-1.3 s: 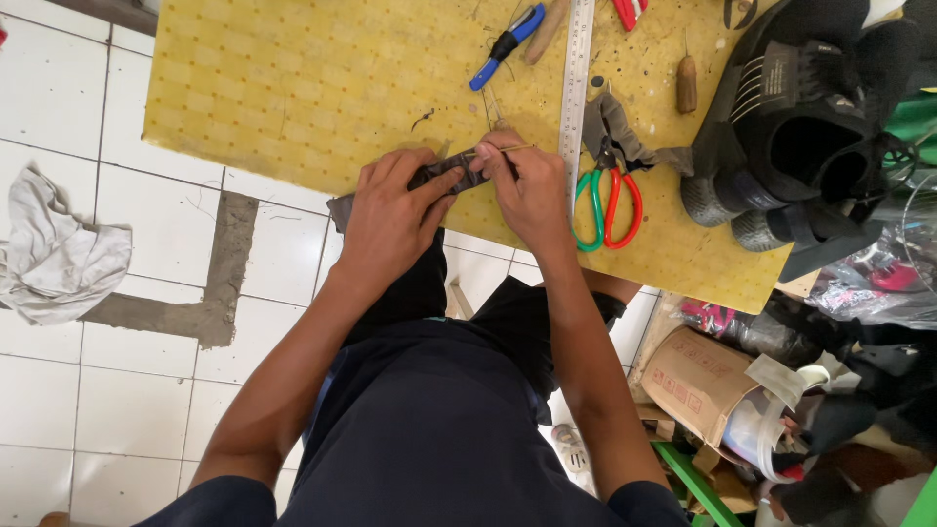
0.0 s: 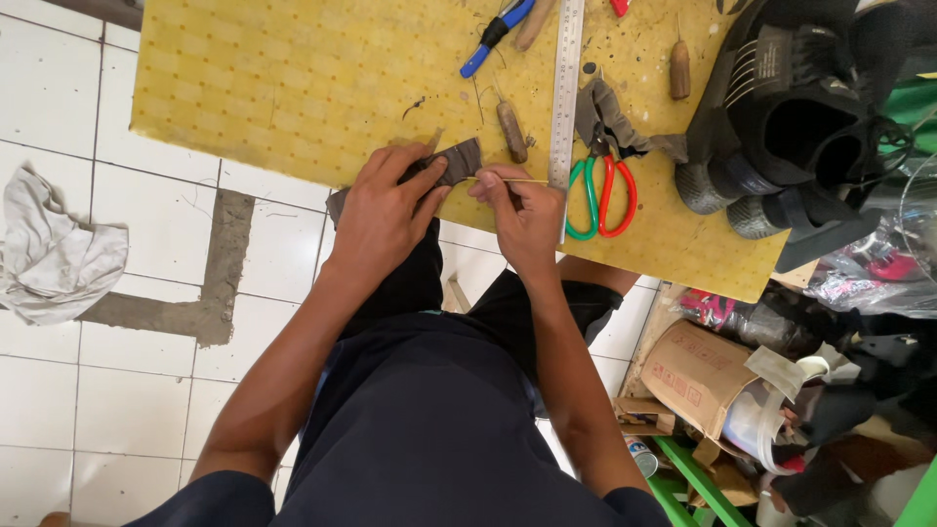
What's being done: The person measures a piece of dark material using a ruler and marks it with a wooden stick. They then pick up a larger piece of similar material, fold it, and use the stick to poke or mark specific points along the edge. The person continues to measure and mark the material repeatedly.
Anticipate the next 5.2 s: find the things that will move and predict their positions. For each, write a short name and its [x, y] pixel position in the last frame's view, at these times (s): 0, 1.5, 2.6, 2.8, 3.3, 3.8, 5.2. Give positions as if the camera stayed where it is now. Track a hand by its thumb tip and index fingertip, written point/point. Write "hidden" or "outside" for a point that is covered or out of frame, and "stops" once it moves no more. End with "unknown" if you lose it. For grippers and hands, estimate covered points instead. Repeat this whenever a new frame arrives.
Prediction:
steel ruler: [565, 81] [566, 95] [473, 201] stops
thin wooden stick: [509, 180] [555, 221] [557, 309] [536, 309] [530, 319] [541, 313] [570, 290]
dark brown ruched strap: [410, 180] [423, 178] [423, 173] [426, 177] [432, 170] stops
left hand: [446, 186]/[447, 165] [446, 185]/[440, 158] [448, 192]/[419, 154] [446, 195]/[435, 149] [442, 189]/[453, 150] [443, 187]/[455, 150] [463, 177]/[453, 149]
right hand: [490, 171]/[475, 178] [546, 209]/[560, 182] [512, 297]/[535, 269] [492, 301]/[507, 272] [497, 304]/[509, 276] [505, 300]/[514, 272] [555, 274]/[539, 263]

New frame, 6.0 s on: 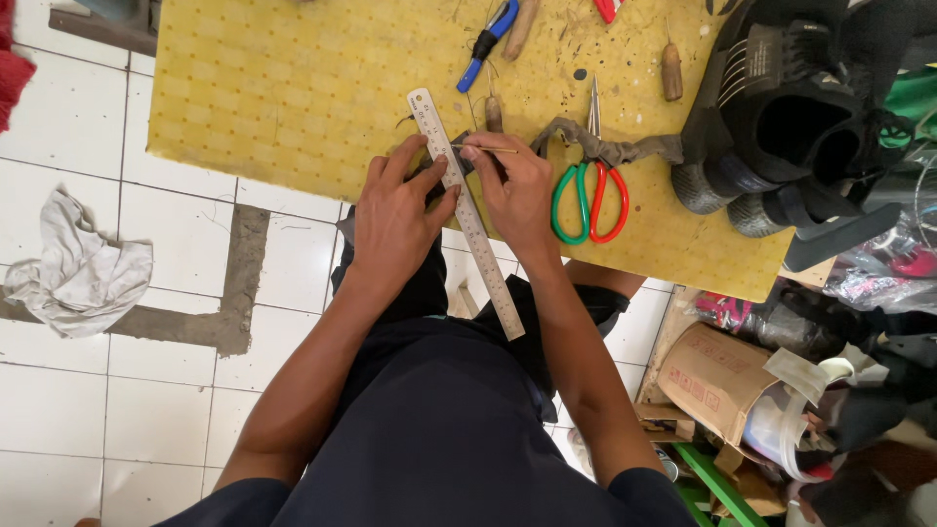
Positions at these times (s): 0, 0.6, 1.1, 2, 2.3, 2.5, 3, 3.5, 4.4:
steel ruler: [467, 214] [467, 213] [467, 213] [465, 214] [466, 213] [466, 213] [467, 213] [469, 190] [486, 158]
thin wooden stick: [488, 148] [485, 149] [490, 160] [496, 166] [492, 159] [483, 144] [500, 195] [515, 241] [541, 243]
dark brown ruched strap: [420, 179] [420, 179] [421, 180] [420, 181] [421, 180] [421, 180] [422, 178] [424, 183] [382, 168]
left hand: [454, 185]/[446, 159] [456, 187]/[445, 159] [454, 185]/[445, 159] [454, 186]/[445, 158] [454, 186]/[444, 158] [453, 185]/[445, 157] [455, 185]/[444, 157] [424, 210]/[420, 136] [363, 208]/[341, 187]
right hand: [473, 141]/[464, 144] [469, 141]/[460, 150] [473, 155]/[466, 163] [476, 165]/[472, 181] [473, 160]/[468, 173] [469, 142]/[461, 157] [499, 173]/[484, 169] [497, 253]/[499, 215] [515, 245]/[524, 213]

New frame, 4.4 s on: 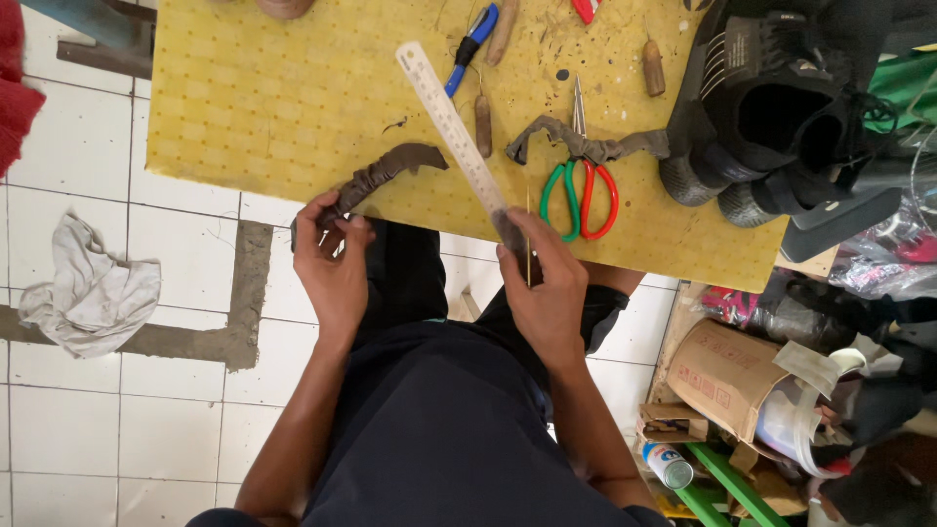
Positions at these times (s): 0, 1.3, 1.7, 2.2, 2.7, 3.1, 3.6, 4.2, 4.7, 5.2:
steel ruler: [471, 161] [478, 149] [480, 153] [480, 153] [480, 153] [480, 153] [480, 153] [480, 153] [476, 146] [432, 203]
thin wooden stick: [529, 242] [521, 205] [474, 164] [467, 163] [468, 162] [477, 178] [472, 177] [503, 193] [527, 205] [481, 274]
dark brown ruched strap: [372, 176] [381, 195] [375, 197] [374, 198] [374, 197] [370, 191] [369, 190] [369, 191] [372, 191] [382, 187]
left hand: [354, 216]/[333, 196] [418, 193]/[426, 185] [417, 193]/[425, 185] [414, 194]/[426, 182] [419, 196]/[427, 185] [423, 193]/[419, 175] [424, 193]/[421, 175] [422, 193]/[421, 175] [418, 194]/[406, 167] [412, 199]/[385, 173]
right hand: [504, 245]/[511, 213] [485, 207]/[509, 161] [457, 160]/[439, 165] [449, 158]/[435, 168] [451, 159]/[435, 167] [465, 175]/[449, 184] [454, 176]/[444, 191] [453, 179]/[445, 196] [513, 200]/[513, 176] [464, 267]/[462, 241]

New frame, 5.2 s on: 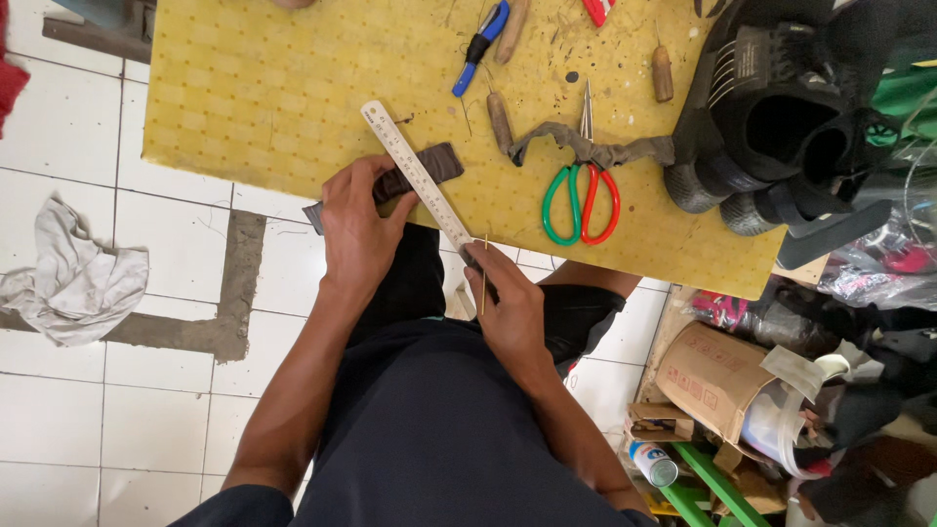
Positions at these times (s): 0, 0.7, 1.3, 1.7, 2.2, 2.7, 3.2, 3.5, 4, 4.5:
steel ruler: [436, 202] [441, 207] [443, 208] [443, 207] [442, 206] [444, 210] [448, 219] stops
thin wooden stick: [485, 275] [478, 284] [480, 283] [480, 282] [481, 280] [482, 281] [476, 200] [472, 142] [459, 143] [457, 141]
left hand: [416, 197]/[390, 170] [418, 194]/[414, 162] [419, 194]/[415, 163] [424, 192]/[415, 163] [421, 189]/[412, 163] [433, 189]/[415, 165] stops
right hand: [468, 268]/[467, 241] [466, 274]/[464, 251] [465, 274]/[463, 252] [468, 274]/[466, 251] [469, 274]/[466, 252] [469, 274]/[467, 250] [496, 210]/[472, 212] [448, 137]/[437, 152] [435, 140]/[429, 156] [431, 136]/[436, 163]

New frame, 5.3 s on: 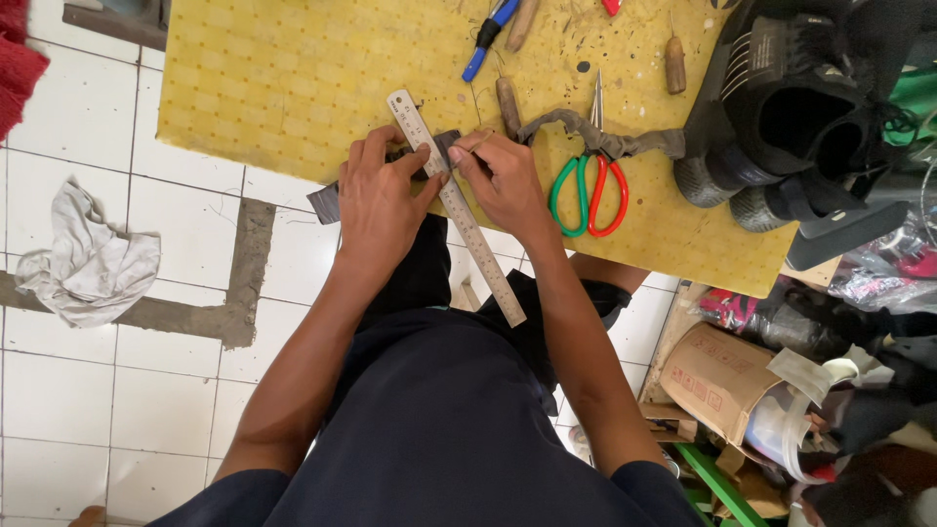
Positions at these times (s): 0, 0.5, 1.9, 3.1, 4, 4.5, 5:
steel ruler: [457, 208] [454, 208] [727, 172] [807, 15] [782, 82] stops
thin wooden stick: hidden hidden [640, 263] [661, 125] [600, 115] [704, 129] [618, 290]
dark brown ruched strap: [389, 173] [390, 172] [391, 30] [365, 43] stops
dark brown ruched strap: hidden hidden outside outside [455, 276] [481, 281] [512, 254]
grey-olive ruched strap: [603, 141] [603, 141] [603, 141] [603, 141] [593, 118] [629, 137] [563, 247]
left hand: [441, 177]/[427, 153] [440, 178]/[425, 152] [389, 63]/outside outside [460, 193]/[460, 177] [481, 209]/[526, 191] [524, 150]/[573, 150]
right hand: [451, 142]/[453, 167] [439, 116]/[432, 137] [627, 266]/[658, 230] [651, 137]/[670, 104] [578, 133]/[572, 109] [660, 125]/[668, 132] [591, 302]/[588, 308]

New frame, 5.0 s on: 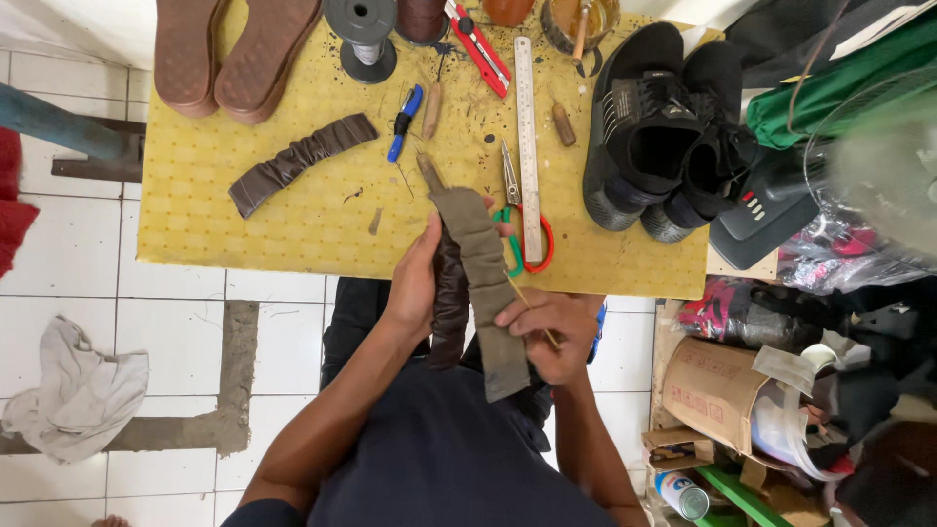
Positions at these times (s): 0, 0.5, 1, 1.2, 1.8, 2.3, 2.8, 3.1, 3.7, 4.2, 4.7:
thin wooden stick: [533, 312] [523, 345] [558, 353] [626, 343] [508, 269] [620, 253] [529, 219] [510, 227] [479, 226] [507, 221] [507, 229]
dark brown ruched strap: [449, 300] [452, 305] [442, 281] [441, 266] [475, 272] [470, 291] [493, 282] [498, 273] [491, 278] [483, 288] [484, 289]
grey-olive ruched strap: [485, 285] [483, 298] [488, 307] [554, 302] [498, 287] [557, 276] [511, 210] [484, 227] [477, 239] [488, 244] [486, 247]
left hand: [438, 214]/[482, 206] [436, 251]/[485, 213] [410, 235]/[460, 196] [403, 243]/[447, 199] [457, 269]/[496, 229] [463, 264]/[490, 293] [492, 274]/[492, 304] [491, 275]/[486, 304] [479, 284]/[472, 309] [482, 297]/[474, 274] [460, 294]/[475, 291]
right hand: [514, 327]/[512, 332] [512, 369]/[506, 369] [541, 389]/[538, 384] [565, 349]/[581, 358] [497, 307]/[492, 324] [567, 270]/[587, 289] [511, 231]/[504, 259] [486, 266]/[491, 262] [489, 258]/[491, 273] [521, 249]/[516, 274] [514, 257]/[508, 278]

